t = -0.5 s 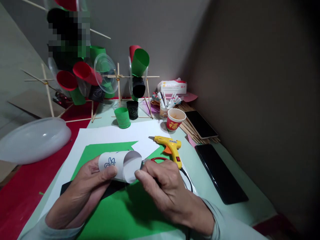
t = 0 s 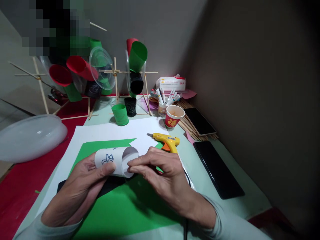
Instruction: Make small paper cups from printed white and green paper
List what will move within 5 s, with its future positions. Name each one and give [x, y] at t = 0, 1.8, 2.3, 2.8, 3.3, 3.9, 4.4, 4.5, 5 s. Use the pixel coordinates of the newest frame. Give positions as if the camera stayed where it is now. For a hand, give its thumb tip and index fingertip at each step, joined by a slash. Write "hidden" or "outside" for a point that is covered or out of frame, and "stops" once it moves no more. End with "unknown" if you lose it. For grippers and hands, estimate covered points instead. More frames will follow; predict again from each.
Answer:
white paper cup with blue print: [117, 162] [123, 154] [123, 150] [119, 148] [103, 142] [110, 147] [110, 147] [110, 147] [114, 145]
right hand: [131, 167]/[127, 174] [133, 159]/[138, 162] [129, 158]/[136, 160] [125, 161]/[129, 164] [137, 150]/[144, 167] [119, 176]/[123, 182] [124, 171]/[140, 189] [121, 176]/[121, 187] [118, 151]/[118, 149]

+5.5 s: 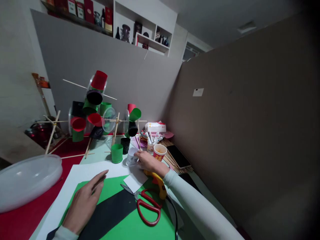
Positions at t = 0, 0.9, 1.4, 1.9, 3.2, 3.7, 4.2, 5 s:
white paper cup with blue print: [133, 156] [132, 157] [132, 156] [128, 158] [115, 186] [121, 187] stops
left hand: [105, 179]/[107, 171] [105, 180]/[107, 173] [106, 181]/[109, 177] [109, 181]/[112, 178] [96, 209]/[93, 193] [110, 193]/[107, 190] [122, 192]/[112, 187] [123, 190]/[114, 185]
right hand: [132, 164]/[131, 158] [138, 154]/[139, 149] [132, 158]/[133, 151] [130, 154]/[131, 150] [132, 182]/[138, 193] [130, 183]/[137, 193] [127, 192]/[136, 197] [123, 194]/[136, 202]

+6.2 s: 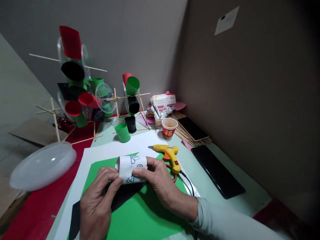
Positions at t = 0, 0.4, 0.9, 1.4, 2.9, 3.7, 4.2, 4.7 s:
white paper cup with blue print: [132, 169] [131, 169] [128, 173] [133, 166] [119, 168] [122, 173] [120, 184] [123, 181]
left hand: [122, 174]/[122, 184] [127, 171]/[124, 167] [120, 173]/[116, 175] [124, 169]/[122, 173] [129, 173]/[114, 148] [119, 171]/[116, 154] [116, 168]/[119, 174] [123, 174]/[128, 180]
right hand: [130, 171]/[132, 170] [129, 170]/[128, 168] [125, 175]/[123, 173] [133, 161]/[138, 170] [121, 180]/[118, 177] [125, 171]/[130, 176] [123, 178]/[127, 182] [120, 181]/[129, 187]

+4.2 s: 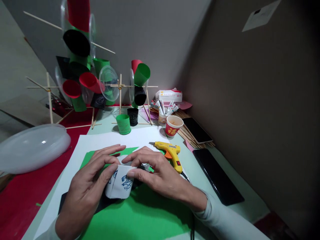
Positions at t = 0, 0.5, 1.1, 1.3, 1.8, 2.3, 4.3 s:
white paper cup with blue print: [120, 180] [124, 177] [127, 164] [132, 151] [121, 160] [121, 162] [139, 127]
left hand: [117, 162]/[120, 168] [124, 170]/[130, 176] [115, 159]/[109, 149] [115, 157]/[112, 154] [125, 164]/[123, 153] [129, 166]/[123, 160] [120, 159]/[123, 155]
right hand: [124, 174]/[128, 178] [121, 177]/[130, 184] [129, 164]/[137, 173] [138, 156]/[144, 165] [129, 168]/[135, 179] [133, 164]/[138, 174] [145, 133]/[145, 126]

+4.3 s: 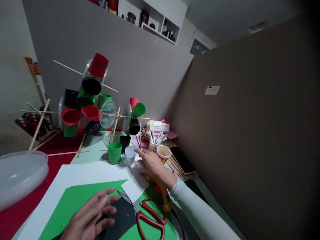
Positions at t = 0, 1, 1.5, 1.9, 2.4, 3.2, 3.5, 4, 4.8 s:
white paper cup with blue print: [131, 156] [125, 189] [114, 183] [111, 183] [117, 202] [121, 208] [129, 238] outside [122, 204]
yellow hot glue gun: [160, 185] [160, 185] [160, 185] [159, 182] [160, 181] [171, 182] [164, 177] [155, 189] [163, 208]
left hand: [111, 196]/[112, 190] [115, 201]/[111, 190] [105, 194]/[99, 188] [104, 191]/[100, 193] [108, 197]/[106, 196] [112, 207]/[105, 204] [123, 222]/[116, 221] [132, 221]/outside [111, 202]/[106, 225]
right hand: [136, 163]/[136, 156] [136, 202]/[129, 210] [158, 181]/[160, 183] [162, 194]/[160, 182] [165, 201]/[168, 186] [165, 198]/[161, 200] [157, 205]/[152, 195] [144, 216]/[145, 210] [160, 232]/[152, 191]

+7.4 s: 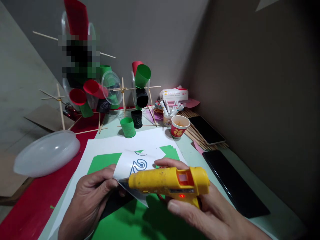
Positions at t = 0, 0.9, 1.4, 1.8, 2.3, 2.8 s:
white paper cup with blue print: [134, 173] [130, 170] [125, 167] [123, 166] [119, 164] [116, 162]
yellow hot glue gun: [169, 183] [170, 185] [171, 185] [171, 185] [173, 186] [175, 186]
left hand: [126, 176]/[118, 189] [118, 175]/[115, 185] [109, 172]/[108, 171] [112, 172]/[106, 170] [108, 170]/[105, 167] [107, 165]/[102, 163]
right hand: [167, 201]/[156, 163] [168, 206]/[157, 166] [170, 207]/[157, 167] [171, 207]/[157, 167] [171, 210]/[160, 168] [173, 209]/[160, 167]

